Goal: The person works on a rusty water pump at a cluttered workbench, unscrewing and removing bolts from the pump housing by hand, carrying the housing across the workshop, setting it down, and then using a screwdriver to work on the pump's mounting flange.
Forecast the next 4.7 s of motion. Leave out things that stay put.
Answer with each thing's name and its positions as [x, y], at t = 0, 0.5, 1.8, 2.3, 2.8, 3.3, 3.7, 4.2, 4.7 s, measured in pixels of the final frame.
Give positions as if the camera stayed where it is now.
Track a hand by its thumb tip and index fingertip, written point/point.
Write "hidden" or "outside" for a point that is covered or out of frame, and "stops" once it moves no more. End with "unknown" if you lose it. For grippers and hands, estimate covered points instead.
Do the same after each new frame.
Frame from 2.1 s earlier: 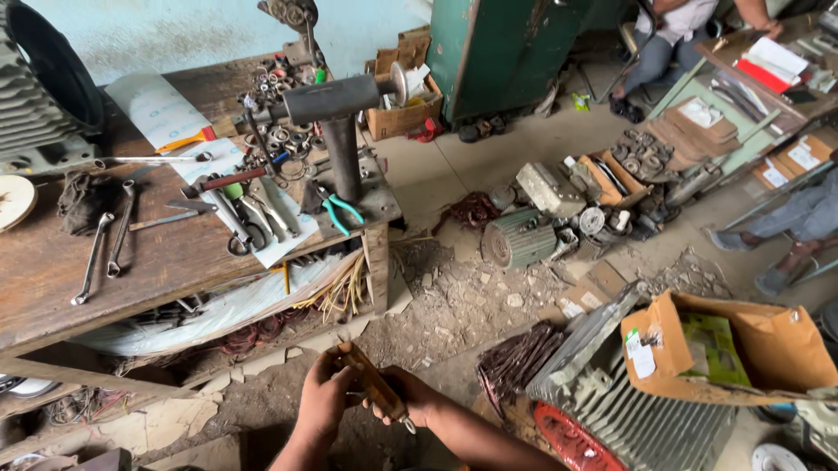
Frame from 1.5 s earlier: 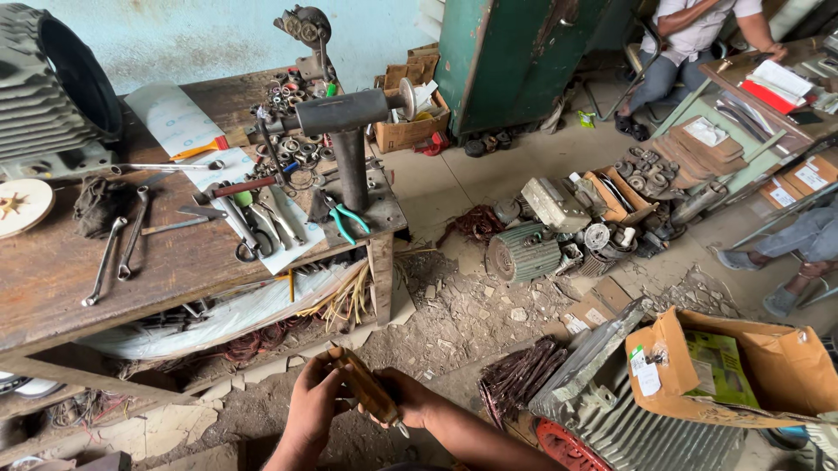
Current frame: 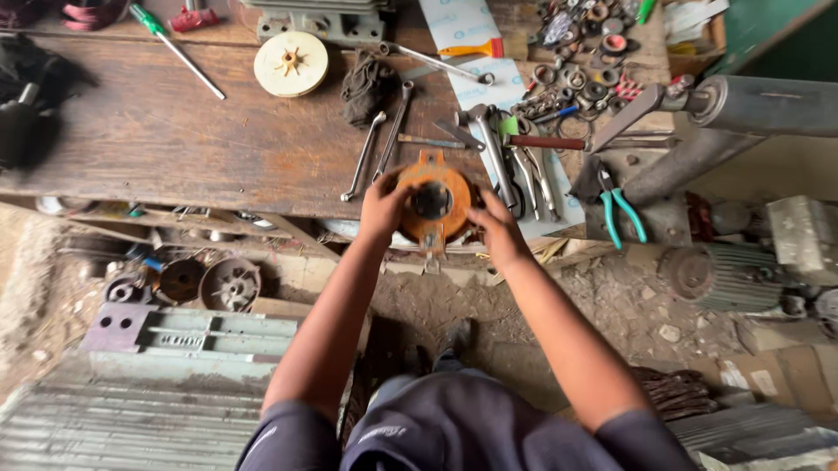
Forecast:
left hand: [417, 183]/[412, 161] [421, 171]/[412, 156] [441, 244]/[437, 242] outside/[652, 445] outside [658, 458]/[665, 456] [614, 424]/[610, 444] [562, 365]/[538, 346] [473, 332]/[452, 338]
right hand: [468, 208]/[472, 185] [458, 191]/[466, 177] [540, 271]/[546, 261] [592, 315]/[597, 309] [595, 319]/[600, 313] [600, 316]/[604, 311] [595, 311]/[601, 306] [700, 327]/[710, 323] outside

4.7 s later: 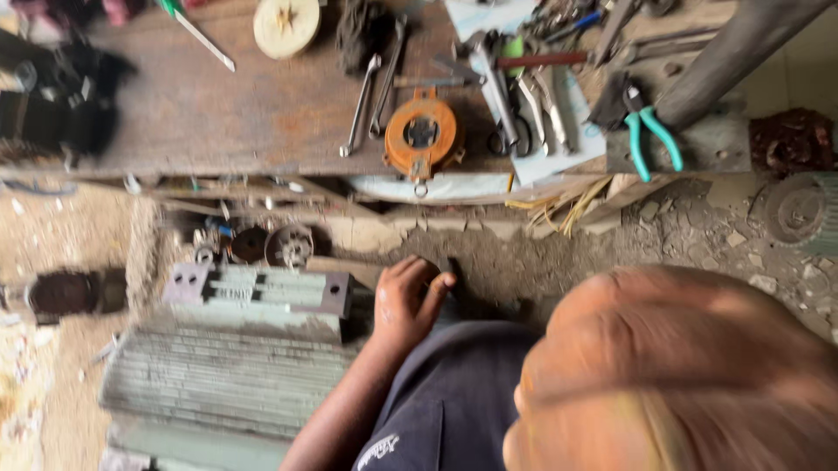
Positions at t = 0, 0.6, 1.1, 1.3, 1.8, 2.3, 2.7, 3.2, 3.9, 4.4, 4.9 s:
left hand: [452, 277]/[433, 284] [467, 243]/[471, 236] [671, 247]/[682, 246] [820, 266]/[821, 254] outside outside outside outside outside outside outside
right hand: [562, 428]/[588, 411] [503, 244]/[513, 236] [701, 288]/[716, 277] outside outside outside outside outside outside outside outside

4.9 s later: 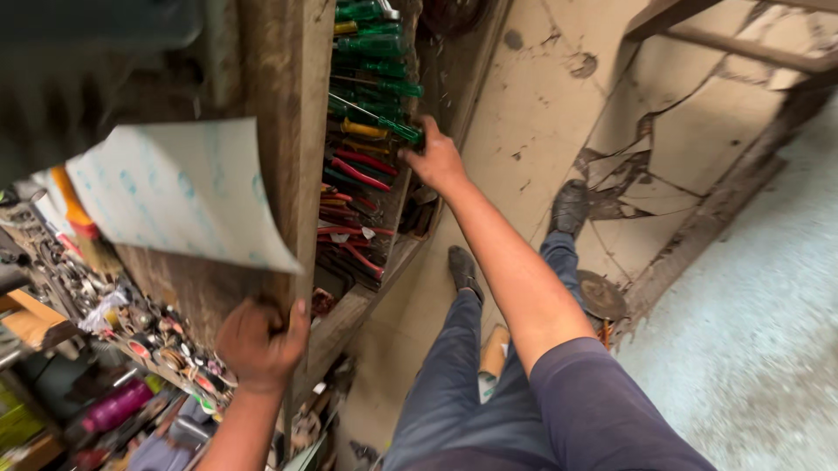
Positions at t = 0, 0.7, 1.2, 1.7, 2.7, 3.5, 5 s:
left hand: [301, 300]/[276, 325] [295, 323]/[268, 352] [294, 324]/[268, 352] [299, 322]/[270, 353] [298, 317]/[275, 336] [303, 301]/[287, 309] outside
right hand: [394, 141]/[413, 104] [399, 39]/[409, 24] [364, 46]/[362, 38] [345, 129]/[340, 115] [308, 70]/[289, 78] [421, 283]/[405, 265] outside

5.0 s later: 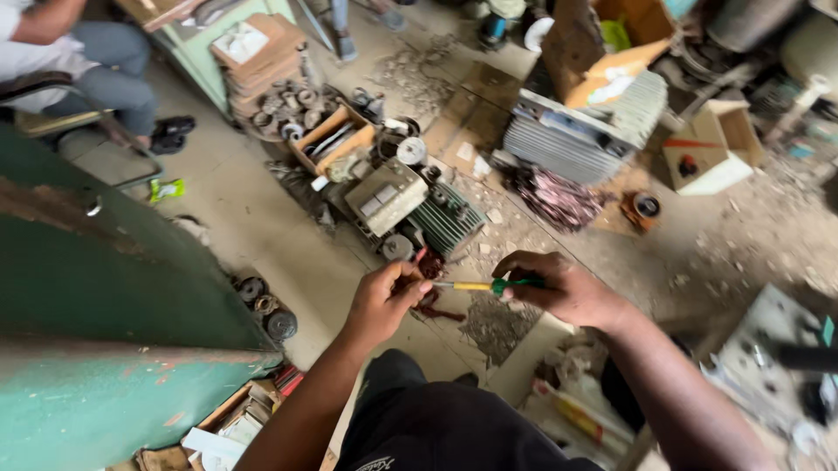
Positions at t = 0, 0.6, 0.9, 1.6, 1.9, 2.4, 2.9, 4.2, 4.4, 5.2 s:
green-handled screwdriver with yellow sleeve: [495, 285] [532, 196] [595, 149] [794, 119] outside outside outside outside stops
left hand: [426, 285]/[423, 284] [486, 193]/[482, 192] [554, 151]/[542, 152] [719, 124]/[713, 133] [820, 140]/[808, 146] outside outside outside outside outside
right hand: [509, 297]/[497, 282] [544, 200]/[534, 196] [610, 157]/[600, 147] outside outside outside outside outside outside outside

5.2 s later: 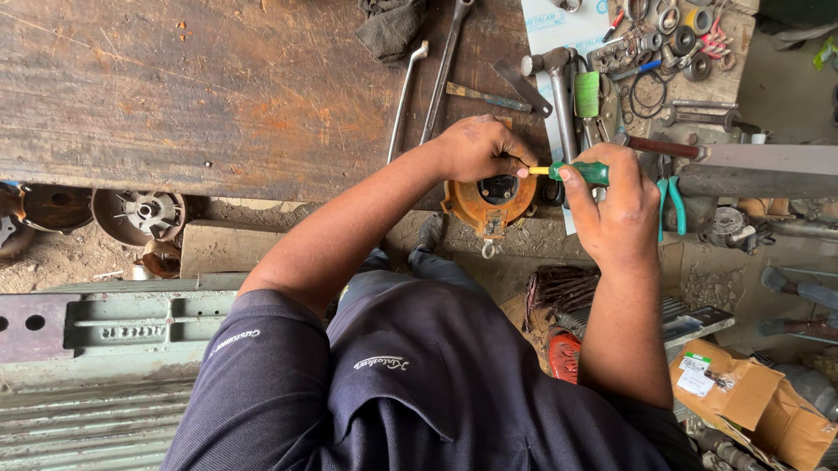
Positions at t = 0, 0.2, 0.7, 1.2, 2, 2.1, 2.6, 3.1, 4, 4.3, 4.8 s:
green-handled screwdriver with yellow sleeve: [557, 171] [558, 173] [555, 174] [542, 171] [554, 175] [557, 173] [549, 169] [583, 169] [576, 182] [573, 182] [583, 172]
left hand: [523, 177]/[534, 166] [524, 178]/[534, 167] [506, 212]/[519, 140] [504, 227]/[516, 132] [501, 227]/[515, 133] [505, 223]/[518, 136] [550, 176]/[554, 155] [563, 181]/[592, 156] [558, 191]/[575, 159] [560, 190]/[579, 156] [553, 176]/[561, 138]
right hand: [567, 168]/[591, 158] [572, 170]/[597, 160] [625, 141]/[592, 167] [612, 153]/[587, 186] [569, 189]/[570, 173] [569, 182]/[578, 164] [571, 181]/[567, 158] [597, 176]/[579, 166] [586, 194]/[583, 171] [581, 188]/[575, 171] [571, 183]/[588, 155]

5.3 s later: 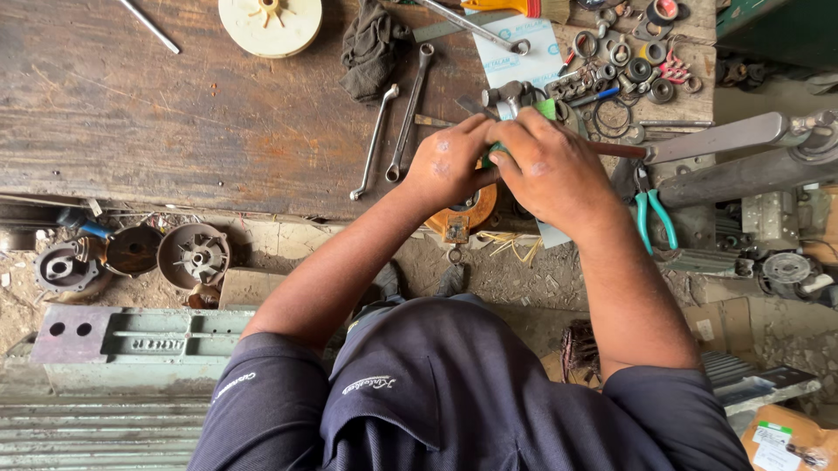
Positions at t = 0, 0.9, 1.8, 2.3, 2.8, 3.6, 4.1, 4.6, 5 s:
green-handled screwdriver with yellow sleeve: [492, 154] [501, 145] [499, 164] [526, 166] [514, 170] [470, 159] [467, 161] [464, 165] [464, 170]
left hand: [500, 174]/[496, 141] [496, 171]/[487, 134] [462, 186]/[469, 170] [381, 142]/[381, 135] [321, 136]/[326, 131] [457, 184]/[461, 173] [454, 183]/[461, 173] [453, 183]/[459, 173] [458, 211]/[462, 160]
right hand: [495, 158]/[496, 138] [491, 161]/[511, 126] [510, 166]/[504, 163] [549, 170]/[555, 157] [534, 170]/[539, 155] [474, 150]/[483, 127] [468, 152]/[480, 129] [471, 134]/[469, 154] [499, 126]/[500, 168]

